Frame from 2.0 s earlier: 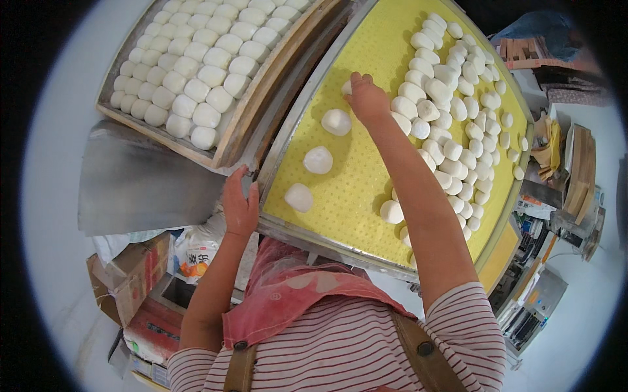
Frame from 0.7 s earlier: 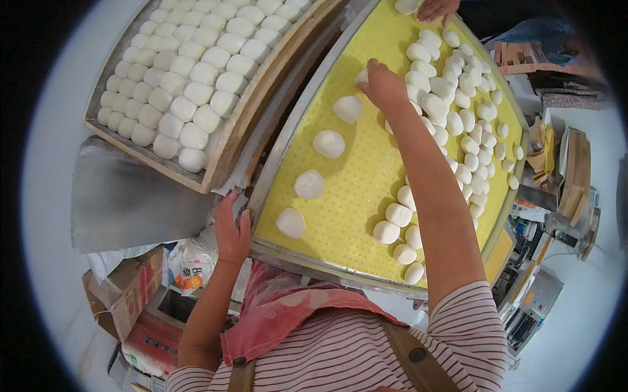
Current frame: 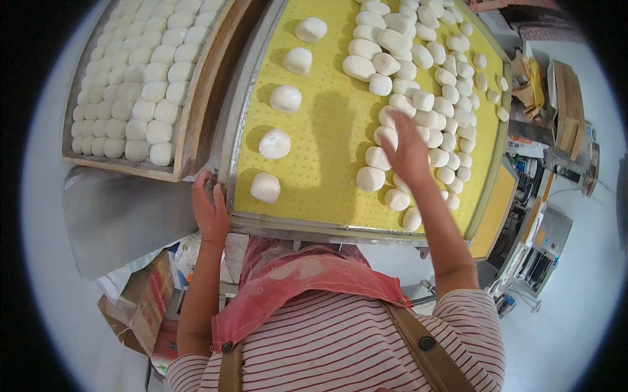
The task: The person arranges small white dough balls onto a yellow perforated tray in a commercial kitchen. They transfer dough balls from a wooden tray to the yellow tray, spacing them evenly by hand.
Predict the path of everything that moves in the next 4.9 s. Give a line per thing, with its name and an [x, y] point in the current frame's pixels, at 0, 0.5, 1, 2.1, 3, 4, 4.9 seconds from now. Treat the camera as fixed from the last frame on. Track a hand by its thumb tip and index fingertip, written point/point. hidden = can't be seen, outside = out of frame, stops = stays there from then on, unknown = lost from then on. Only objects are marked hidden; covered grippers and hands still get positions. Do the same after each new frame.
white dough ball: [370, 178] [365, 186] [308, 193] [313, 199] stops
white dough ball: [378, 158] [378, 158] [378, 158] [339, 169] [326, 158] stops
white dough ball: [381, 84] [381, 84] [381, 84] [381, 84] [381, 85] [329, 114] [334, 114]
white dough ball: [358, 68] [358, 68] [358, 68] [358, 68] [358, 68] [358, 68] [348, 78]
right hand: [380, 137]/[388, 111] [368, 198]/[371, 177] [303, 202]/[311, 186] [344, 175]/[342, 155] [364, 100]/[378, 77] [323, 122]/[334, 101] [343, 90]/[347, 70]

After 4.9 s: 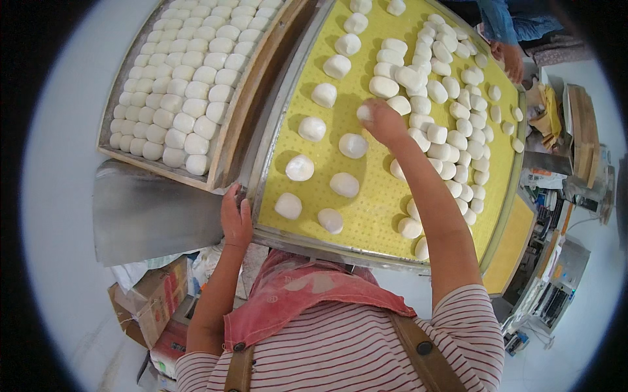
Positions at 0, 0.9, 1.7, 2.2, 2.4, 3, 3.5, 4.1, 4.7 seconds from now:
white dough ball: [398, 105] [394, 107] [367, 223] [370, 229] stops
white dough ball: [409, 227] [409, 227] [409, 227] [409, 227] [406, 232] [376, 199] [375, 192] [380, 196] [380, 196]
white dough ball: [399, 170] [399, 170] [399, 170] [399, 170] [399, 170] [399, 170] [399, 170] [391, 174] [381, 157]
right hand: [363, 123]/[367, 104] [384, 112]/[393, 96] [358, 229]/[366, 212] [369, 231]/[381, 214] [397, 243]/[407, 226] [372, 209]/[382, 191] [372, 196]/[381, 181] [390, 178]/[393, 165] [374, 163]/[384, 150]

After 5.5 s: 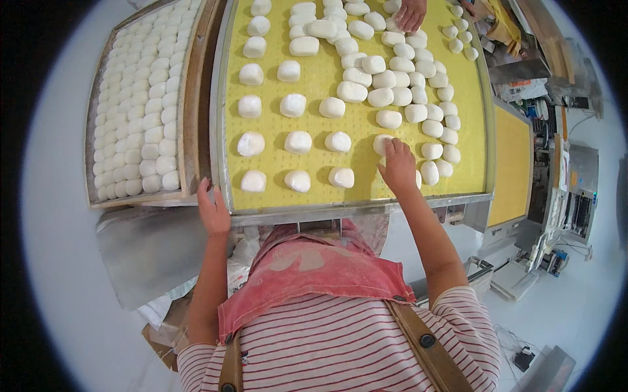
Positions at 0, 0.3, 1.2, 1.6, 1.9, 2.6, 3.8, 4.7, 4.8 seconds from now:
white dough ball: [384, 145] [376, 171] [375, 177] stops
white dough ball: [416, 179] [416, 179] [416, 179] [405, 176] [376, 152] [372, 146] stops
white dough ball: [389, 119] [389, 119] [389, 119] [389, 119] [389, 119] [386, 118] [361, 116] stops
white dough ball: [430, 172] [430, 172] [430, 172] [430, 172] [430, 172] [430, 172] hidden [422, 177] [413, 180]
left hand: [214, 190]/[205, 180] [214, 188]/[205, 179] [207, 190]/[197, 179] [249, 233]/[238, 221] [280, 241]/[268, 236] [277, 225]/[271, 223] [284, 222]/[276, 220] [278, 223]/[272, 220] [276, 224]/[270, 221]
right hand: [380, 167]/[387, 144] [373, 180]/[381, 157] [370, 181]/[383, 164] [397, 183]/[405, 162] [373, 161]/[370, 143] [379, 130]/[374, 115] [359, 121]/[358, 107] [414, 189]/[423, 169] [410, 189]/[417, 169]

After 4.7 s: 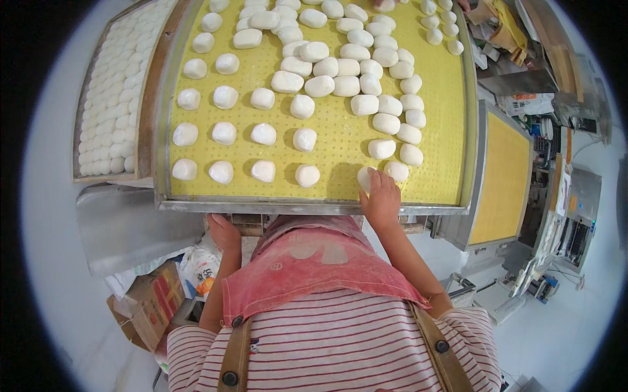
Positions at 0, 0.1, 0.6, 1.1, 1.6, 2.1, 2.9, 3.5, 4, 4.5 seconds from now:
white dough ball: [368, 179] [357, 182] [340, 178] stops
white dough ball: [382, 149] [382, 149] [382, 149] [382, 149] [351, 144] [342, 142] [347, 145] stops
white dough ball: [364, 105] [364, 105] [364, 105] [364, 105] [364, 105] [364, 105] [359, 120] [343, 110] stops
white dough ball: [396, 171] [396, 171] [396, 171] [396, 171] [396, 171] [396, 171] [396, 171] [396, 171] [396, 171] [389, 182]
right hand: [360, 192]/[371, 170] [355, 191]/[365, 170] [337, 189]/[342, 170] [341, 180]/[346, 165] [349, 152]/[350, 134] [339, 149]/[346, 136] [355, 129]/[350, 110] [339, 118]/[342, 100] [393, 166]/[396, 146] [381, 192]/[384, 171]

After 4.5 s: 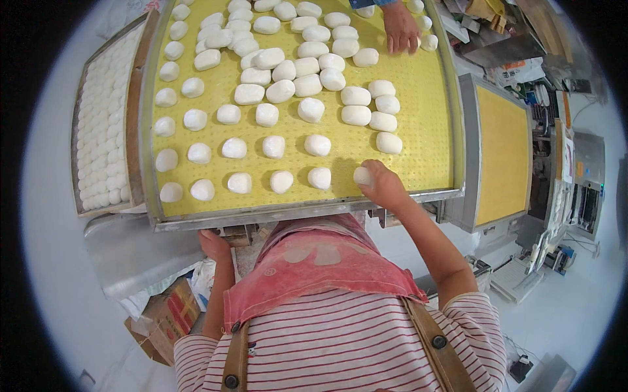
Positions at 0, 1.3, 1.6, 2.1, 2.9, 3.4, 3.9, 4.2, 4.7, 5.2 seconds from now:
white dough ball: [390, 143] [377, 169] [384, 175] [387, 172] stops
white dough ball: [356, 115] [356, 115] [356, 115] [356, 115] [362, 143] [414, 170] [420, 169] stops
white dough ball: [383, 122] [383, 122] [383, 122] [383, 122] [383, 122] [383, 122] [383, 122] [379, 127] [414, 140] [439, 167]
right hand: [364, 186]/[364, 165] [373, 179]/[378, 160] [379, 184]/[388, 167] [383, 177]/[391, 164] [359, 152]/[363, 132] [406, 175]/[416, 161] [399, 151]/[408, 137] [375, 144]/[385, 122] [401, 146]/[414, 136] [432, 170]/[443, 162]

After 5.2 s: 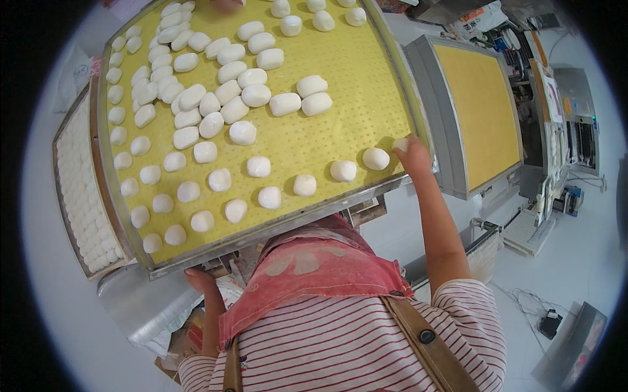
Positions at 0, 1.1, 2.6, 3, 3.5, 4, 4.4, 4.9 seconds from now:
white dough ball: [316, 104] [314, 135] [296, 152] stops
white dough ball: [286, 104] [286, 104] [295, 119] [329, 138] [333, 138] stops
white dough ball: [312, 86] [312, 86] [312, 86] [312, 86] [312, 86] [318, 105] [365, 130] [363, 125]
right hand: [397, 151]/[407, 140] [317, 143]/[318, 127] [294, 129]/[296, 110] [326, 145]/[329, 130] [323, 132]/[321, 115] [321, 115]/[318, 93] [360, 135]/[366, 114] [362, 129]/[365, 111]

